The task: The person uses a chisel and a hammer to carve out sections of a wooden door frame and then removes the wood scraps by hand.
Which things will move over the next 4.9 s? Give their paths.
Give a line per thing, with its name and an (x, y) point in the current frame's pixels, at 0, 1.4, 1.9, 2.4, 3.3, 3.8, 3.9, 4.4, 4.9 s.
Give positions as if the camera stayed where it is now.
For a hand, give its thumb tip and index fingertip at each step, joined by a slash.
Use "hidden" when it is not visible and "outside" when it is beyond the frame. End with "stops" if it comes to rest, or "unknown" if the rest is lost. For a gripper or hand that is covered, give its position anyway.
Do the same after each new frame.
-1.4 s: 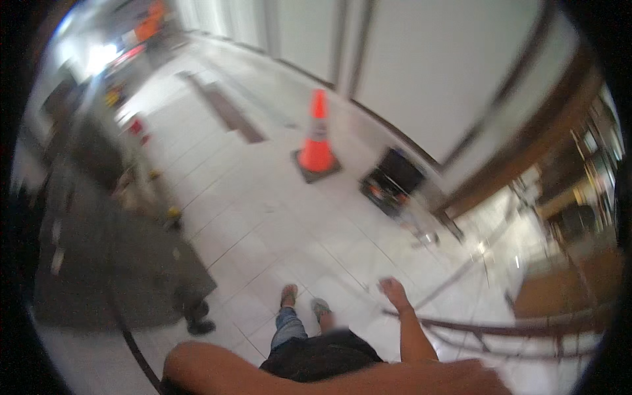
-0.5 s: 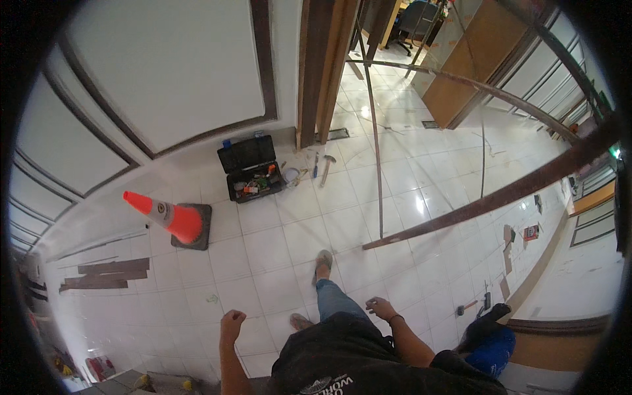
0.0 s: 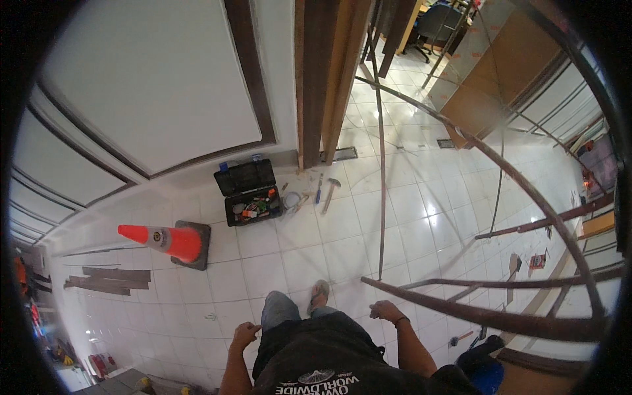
claw hammer: (329, 196) hidden hidden hidden hidden (285, 183) stops
left hand: (254, 328)/(249, 332) (280, 157)/(281, 157) (280, 166)/(281, 165) (277, 170)/(278, 169) (272, 172)/(271, 170) stops
right hand: (362, 310)/(365, 311) (288, 162)/(288, 162) (293, 177)/(294, 177) (291, 180)/(291, 180) stops

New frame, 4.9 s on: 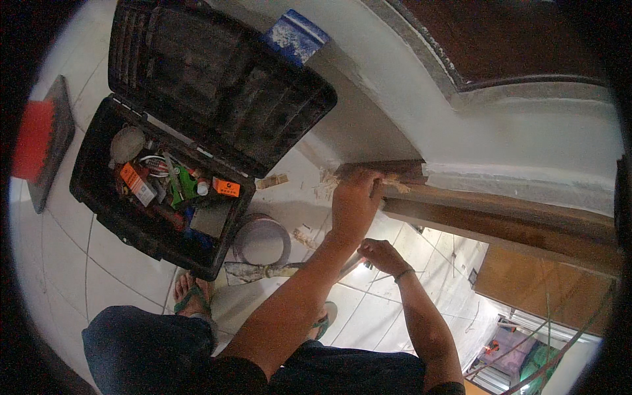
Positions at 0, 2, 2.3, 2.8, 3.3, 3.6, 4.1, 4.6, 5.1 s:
blue-handled chisel: (328, 256) (328, 256) (328, 256) (328, 256) (328, 256) (328, 256) (373, 240) (375, 254) (392, 244)
claw hammer: (354, 263) hidden hidden hidden (387, 297) (424, 296) (438, 288) (445, 283) (444, 286)
left hand: (381, 184)/(379, 178) (423, 231)/(428, 196) (401, 231)/(396, 193) (413, 241)/(405, 204) (469, 256)/(470, 236) (464, 284)/(461, 278) (447, 277)/(446, 269) (457, 274)/(452, 270) (489, 271)/(488, 262)
right hand: (360, 250)/(364, 250) (360, 267)/(358, 253) (357, 270)/(362, 268) (374, 287)/(376, 273) (400, 302)/(401, 298) (428, 291)/(427, 295) (441, 282)/(437, 282) (448, 275)/(443, 277) (449, 274)/(444, 275)

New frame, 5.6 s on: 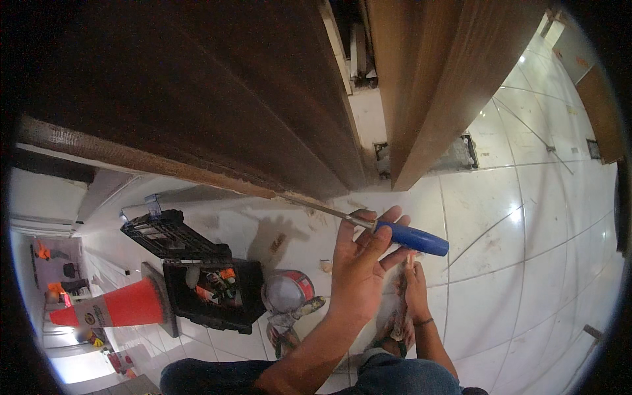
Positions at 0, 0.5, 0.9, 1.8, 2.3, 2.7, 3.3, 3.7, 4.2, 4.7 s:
blue-handled chisel: (367, 224) (369, 211) (372, 204) (373, 190) (371, 183) (369, 179) (362, 187) (364, 213) (367, 219) (370, 210)
claw hammer: (405, 281) (412, 264) (417, 248) (470, 223) (455, 215) (450, 212) (441, 219) (454, 232) stops
left hand: (387, 232)/(373, 214) (383, 206)/(372, 196) (386, 194)/(375, 186) (389, 175)/(377, 168) (385, 168)/(377, 162) (382, 166)/(375, 157) (379, 176)/(371, 169) (386, 198)/(379, 192) (394, 205)/(388, 197) (398, 193)/(395, 187)
right hand: (409, 264)/(403, 265) (418, 247)/(411, 249) (424, 232)/(417, 236) (481, 214)/(468, 211) (464, 205)/(454, 208) (457, 201)/(449, 208) (448, 207)/(441, 217) (460, 223)/(449, 231) (463, 220)/(451, 224) (460, 220)/(451, 225)

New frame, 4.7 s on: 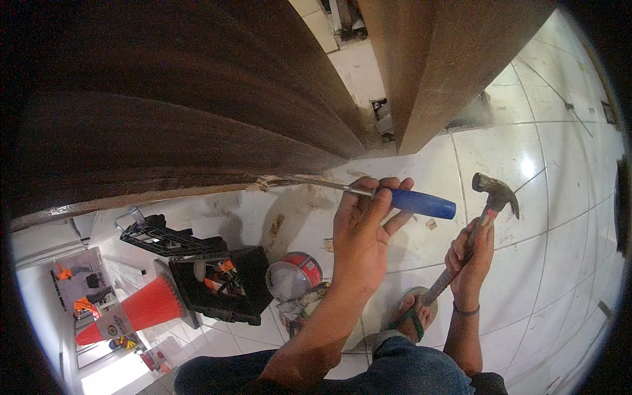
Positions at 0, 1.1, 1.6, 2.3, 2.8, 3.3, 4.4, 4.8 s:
blue-handled chisel: (365, 194) (360, 200) (357, 199) (352, 201) (353, 208) (369, 207) (378, 165) (375, 159)
claw hammer: (476, 234) (456, 238) (455, 238) (458, 268) (449, 267) (458, 260) (451, 223) (458, 208)
left hand: (387, 195)/(381, 184) (383, 201)/(376, 193) (375, 199)/(371, 189) (368, 201)/(365, 189) (368, 210)/(368, 196) (388, 207)/(382, 195) (391, 163)/(384, 156) (389, 153)/(381, 150)
right hand: (489, 222)/(474, 227) (472, 226)/(454, 233) (468, 224)/(453, 228) (471, 255)/(458, 255) (459, 259)/(445, 258) (471, 248)/(458, 250) (461, 214)/(444, 220) (470, 194)/(458, 207)

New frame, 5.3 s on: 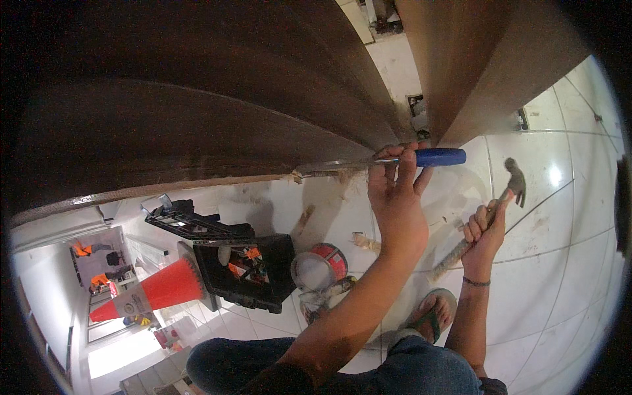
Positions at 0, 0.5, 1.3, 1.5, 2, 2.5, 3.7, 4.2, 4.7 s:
blue-handled chisel: (389, 160) (377, 175) (394, 255) (379, 215) (378, 195) (385, 179) (396, 176) (366, 180) (362, 183)
claw hammer: (490, 217) (457, 220) (471, 248) (472, 248) (484, 249) (504, 240) (538, 236) (507, 226) (493, 233)
left hand: (411, 155)/(402, 150) (400, 168)/(389, 161) (416, 255)/(414, 245) (409, 222)/(406, 212) (400, 198)/(397, 185) (408, 182)/(400, 167) (416, 176)/(407, 164) (387, 178)/(378, 166) (387, 183)/(378, 168)
right hand: (504, 200)/(488, 212) (477, 202)/(464, 219) (482, 235)/(467, 244) (489, 232)/(472, 243) (500, 233)/(483, 240) (523, 223)/(505, 230) (560, 216)/(547, 218) (529, 206)/(512, 216) (515, 212)/(499, 227)

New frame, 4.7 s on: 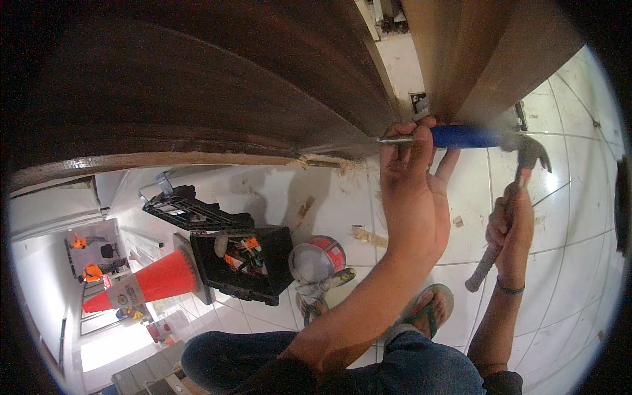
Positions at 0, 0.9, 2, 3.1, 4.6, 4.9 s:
blue-handled chisel: (401, 139) (393, 142) (400, 143) (372, 159) (391, 152) (385, 154)
claw hammer: (511, 205) (502, 213) (503, 216) (510, 226) (508, 216) (532, 226)
left hand: (426, 138)/(414, 127) (417, 139)/(406, 130) (421, 140)/(410, 129) (397, 155)/(391, 140) (416, 149)/(401, 132) (409, 151)/(400, 138)
right hand: (530, 185)/(516, 199) (515, 192)/(502, 207) (520, 194)/(504, 207) (521, 205)/(506, 217) (520, 198)/(506, 214) (547, 205)/(526, 213)

